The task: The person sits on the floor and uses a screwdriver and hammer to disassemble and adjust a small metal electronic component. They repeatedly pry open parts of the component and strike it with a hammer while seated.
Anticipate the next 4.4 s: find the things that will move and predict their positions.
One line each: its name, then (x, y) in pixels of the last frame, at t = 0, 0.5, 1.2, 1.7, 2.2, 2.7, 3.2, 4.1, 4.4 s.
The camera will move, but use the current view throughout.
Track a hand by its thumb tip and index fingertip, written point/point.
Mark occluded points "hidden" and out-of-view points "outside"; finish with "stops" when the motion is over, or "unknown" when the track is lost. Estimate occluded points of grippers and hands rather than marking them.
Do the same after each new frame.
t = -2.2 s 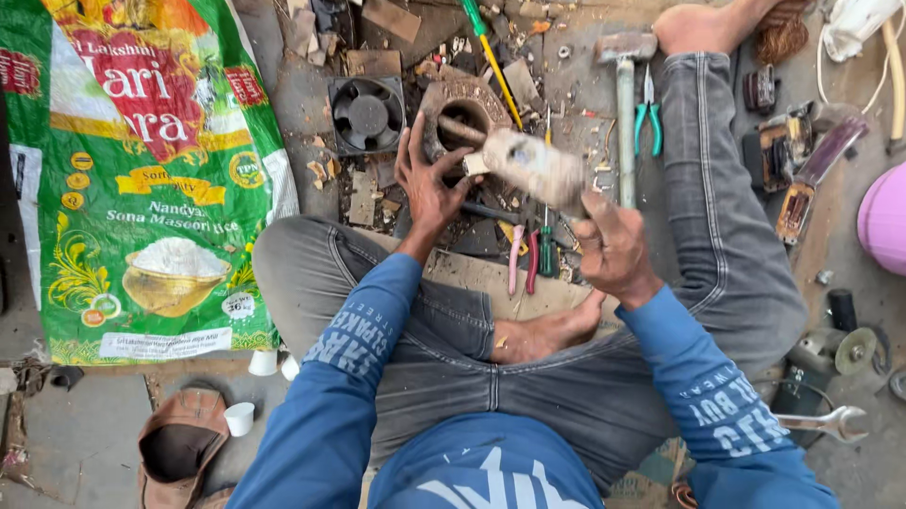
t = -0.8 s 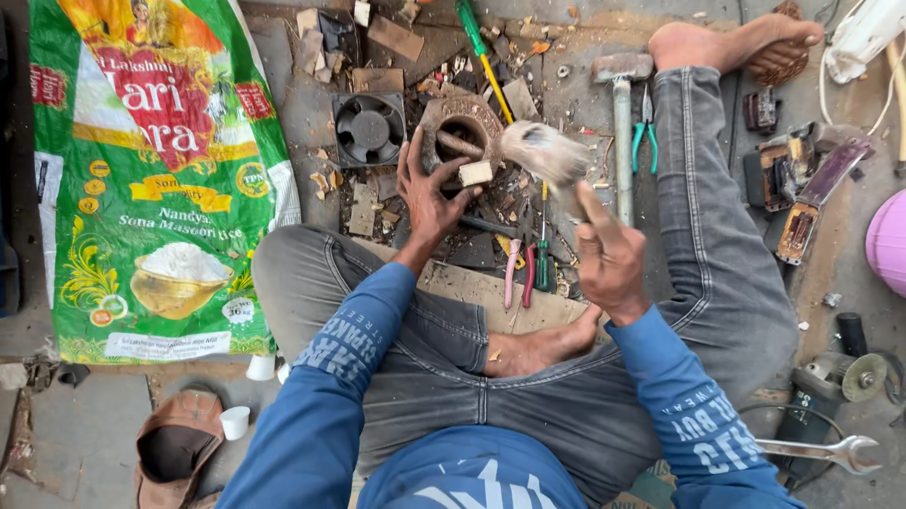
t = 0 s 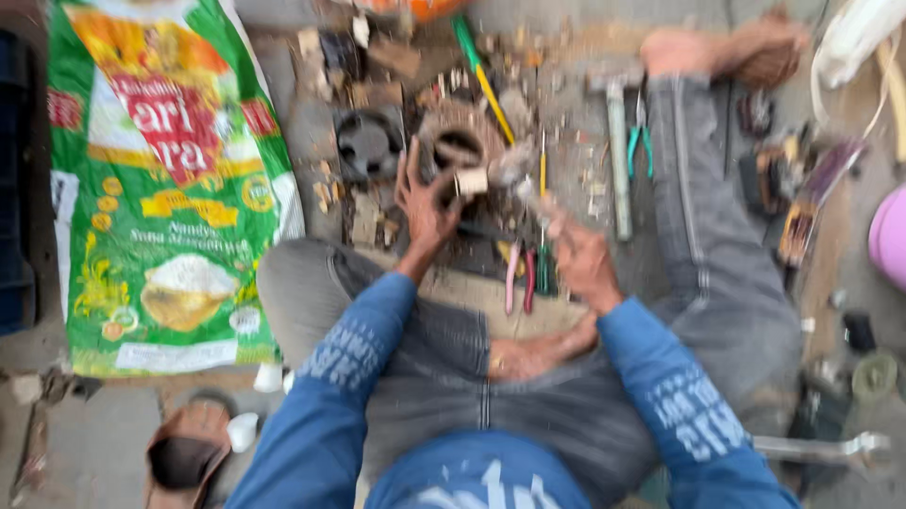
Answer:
wooden-handled hammer: (529, 194) (554, 188) (549, 188) (526, 173) (537, 171) (557, 184) (557, 181) (557, 171) (552, 179)
small transformer: (471, 181) (471, 180) (486, 168) (486, 169) (489, 169) (489, 168) (488, 164) (500, 169) (499, 168)
left hand: (476, 197)/(462, 161) (485, 196)/(460, 163) (495, 191)/(474, 148) (494, 191)/(477, 149) (492, 193)/(477, 154) (492, 192)/(476, 155) (497, 188)/(479, 144) (507, 190)/(499, 142) (504, 191)/(495, 146)
right hand: (551, 227)/(548, 195) (566, 222)/(567, 192) (560, 224)/(564, 194) (545, 216)/(543, 180) (558, 220)/(557, 185) (566, 229)/(568, 197) (567, 220)/(567, 188) (572, 227)/(572, 191) (567, 220)/(566, 186)

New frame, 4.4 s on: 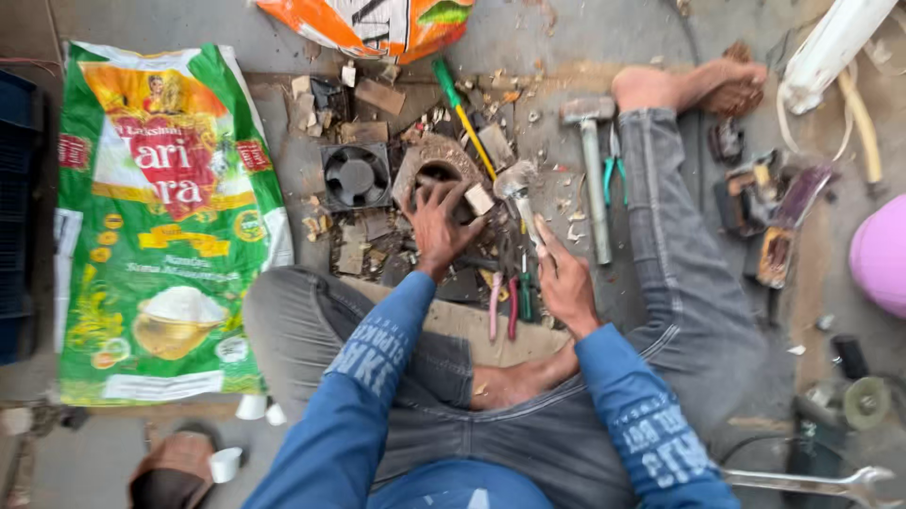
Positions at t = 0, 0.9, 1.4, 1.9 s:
left hand: (484, 221)/(474, 178) (480, 216)/(461, 171) stops

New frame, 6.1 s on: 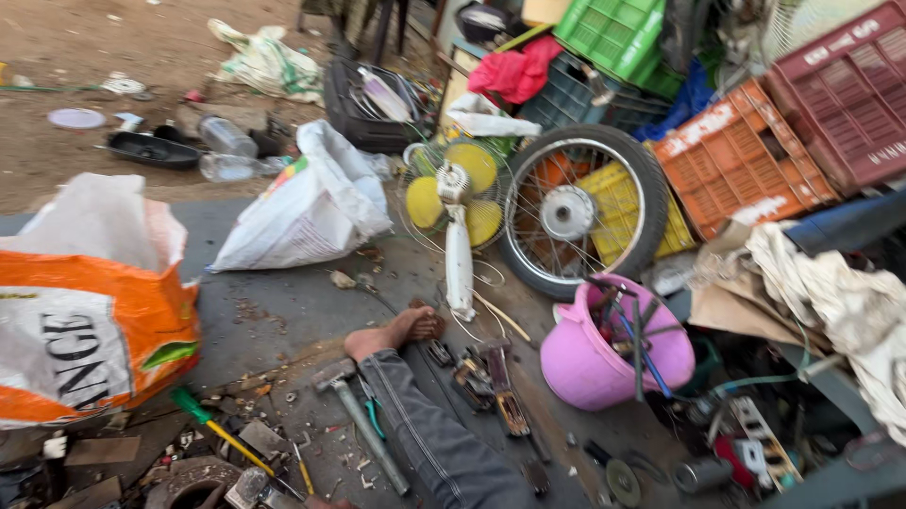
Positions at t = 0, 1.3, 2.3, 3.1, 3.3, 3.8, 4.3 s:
wooden-handled hammer: (272, 498) (236, 444) (271, 438) (233, 461) (254, 434) (239, 448) (227, 477)
small transformer: (243, 492) (189, 481) (183, 490) (186, 491) stops
left hand: (259, 497)/(222, 465) (210, 498)/(174, 462) (201, 503)/(171, 469) (210, 502)/(144, 470) (209, 506)/(144, 475) outside/(158, 477) outside/(171, 483)
right hand: (296, 497)/(306, 499) (246, 459)/(255, 467) (282, 466)/(277, 477) (251, 473)/(264, 476) (257, 469)/(256, 471) (255, 483)/(258, 481) (245, 494)/(257, 493)

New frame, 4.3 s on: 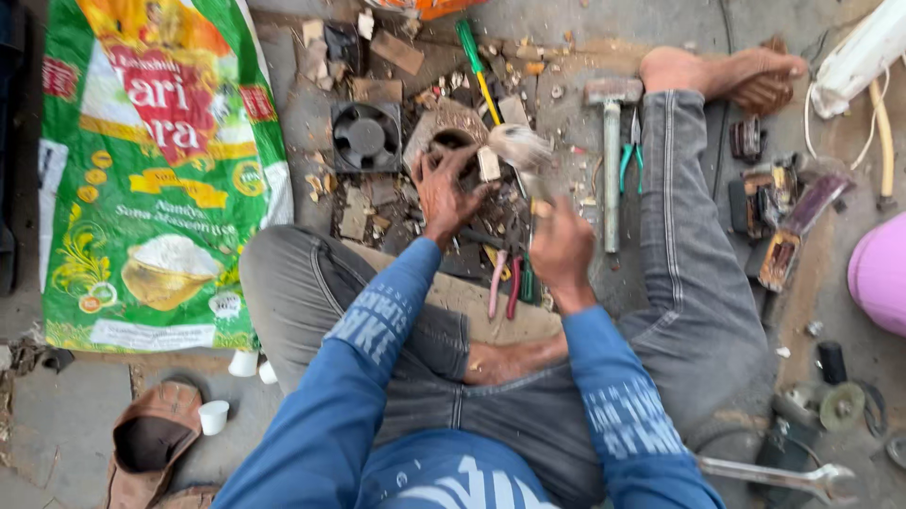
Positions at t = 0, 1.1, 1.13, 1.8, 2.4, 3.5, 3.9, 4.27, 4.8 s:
wooden-handled hammer: (528, 175) (532, 186) (540, 182) (571, 185) (587, 198) (592, 205) stops
small transformer: (488, 164) (490, 161) (490, 161) (488, 159) (460, 185) (392, 206) (394, 203) stops
bunch of thin metal laminations: hidden hidden hidden (565, 219) (565, 219) (565, 219) (565, 219) (555, 227) (564, 238)
left hand: (495, 189)/(476, 145) (498, 181)/(486, 136) (497, 179)/(487, 134) (504, 183)/(478, 134) (433, 181)/(465, 160) (375, 176)/(399, 172) (380, 176)/(400, 172) (382, 178)/(401, 174) (389, 175)/(405, 173)
right hand: (540, 204)/(544, 206) (550, 210)/(547, 212) (553, 209)/(550, 212) (575, 204)/(558, 227) (587, 215)/(597, 218) (585, 225)/(595, 212) (563, 238)/(570, 214) (550, 240)/(550, 201) (564, 247)/(576, 212)

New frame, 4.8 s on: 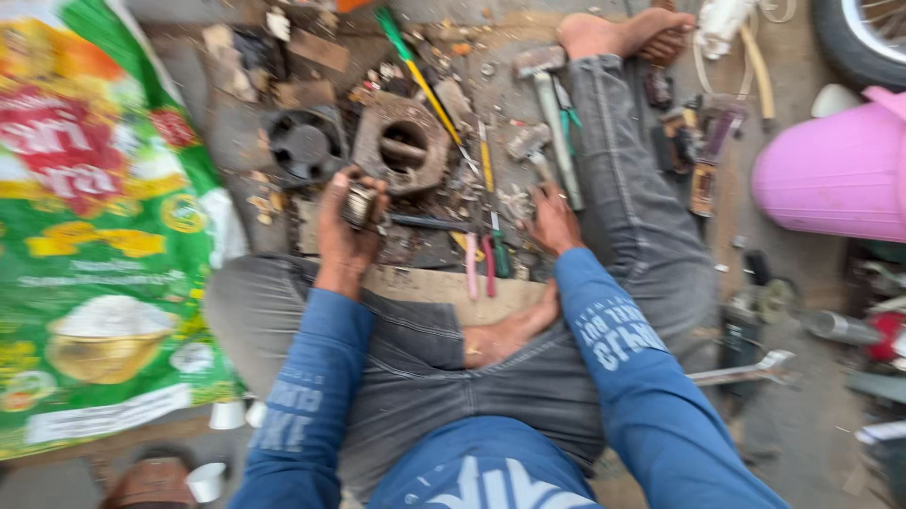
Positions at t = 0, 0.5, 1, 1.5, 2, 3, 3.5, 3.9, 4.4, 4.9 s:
bunch of thin metal laminations: (520, 206) (516, 218) (511, 218) (511, 218) (513, 219) (540, 201) (520, 133) hidden hidden hidden
left hand: (341, 175)/(355, 171) (346, 174)/(359, 169) (344, 172)/(358, 166) (345, 171)/(359, 164) (345, 171)/(358, 164) (348, 171)/(361, 166) (353, 163)/(365, 159) (353, 158)/(365, 153) (351, 170)/(363, 166) (350, 171)/(362, 164)
right hand: (519, 215)/(524, 180) (512, 218)/(508, 194) (512, 222)/(508, 207) (511, 220)/(504, 200) (511, 224)/(507, 207) (527, 190)/(522, 181) (535, 96)/(522, 85) unknown

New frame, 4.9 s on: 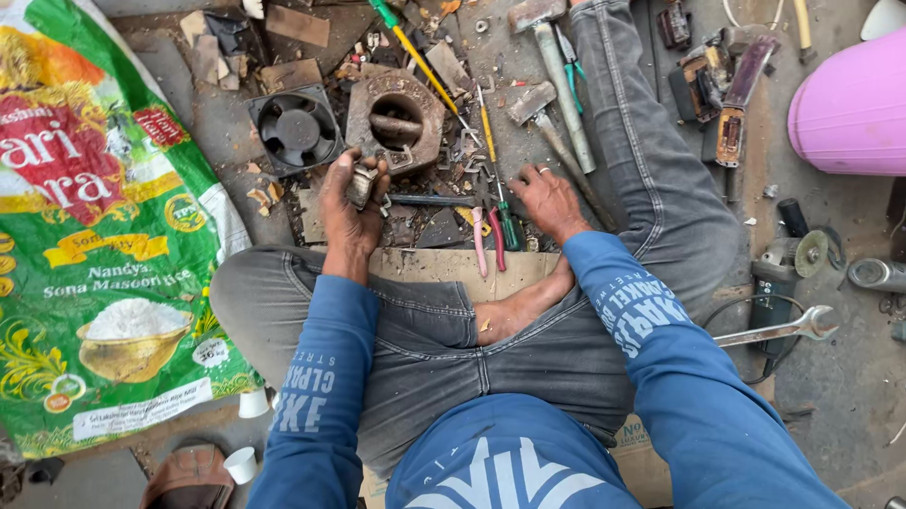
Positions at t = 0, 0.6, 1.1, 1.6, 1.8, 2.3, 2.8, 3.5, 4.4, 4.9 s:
bunch of thin metal laminations: hidden (477, 164) (472, 156) (471, 154) (470, 154) (463, 148) (460, 144) (458, 151) (464, 152) (476, 138)
right hand: (525, 194)/(506, 177) (513, 173)/(511, 161) (493, 166)/(470, 149) (474, 155)/(465, 139) (467, 152)/(455, 142) (451, 173)/(453, 112) (453, 158)/(454, 111) (446, 164)/(456, 128) (448, 163)/(449, 124) (465, 130)/(467, 117)

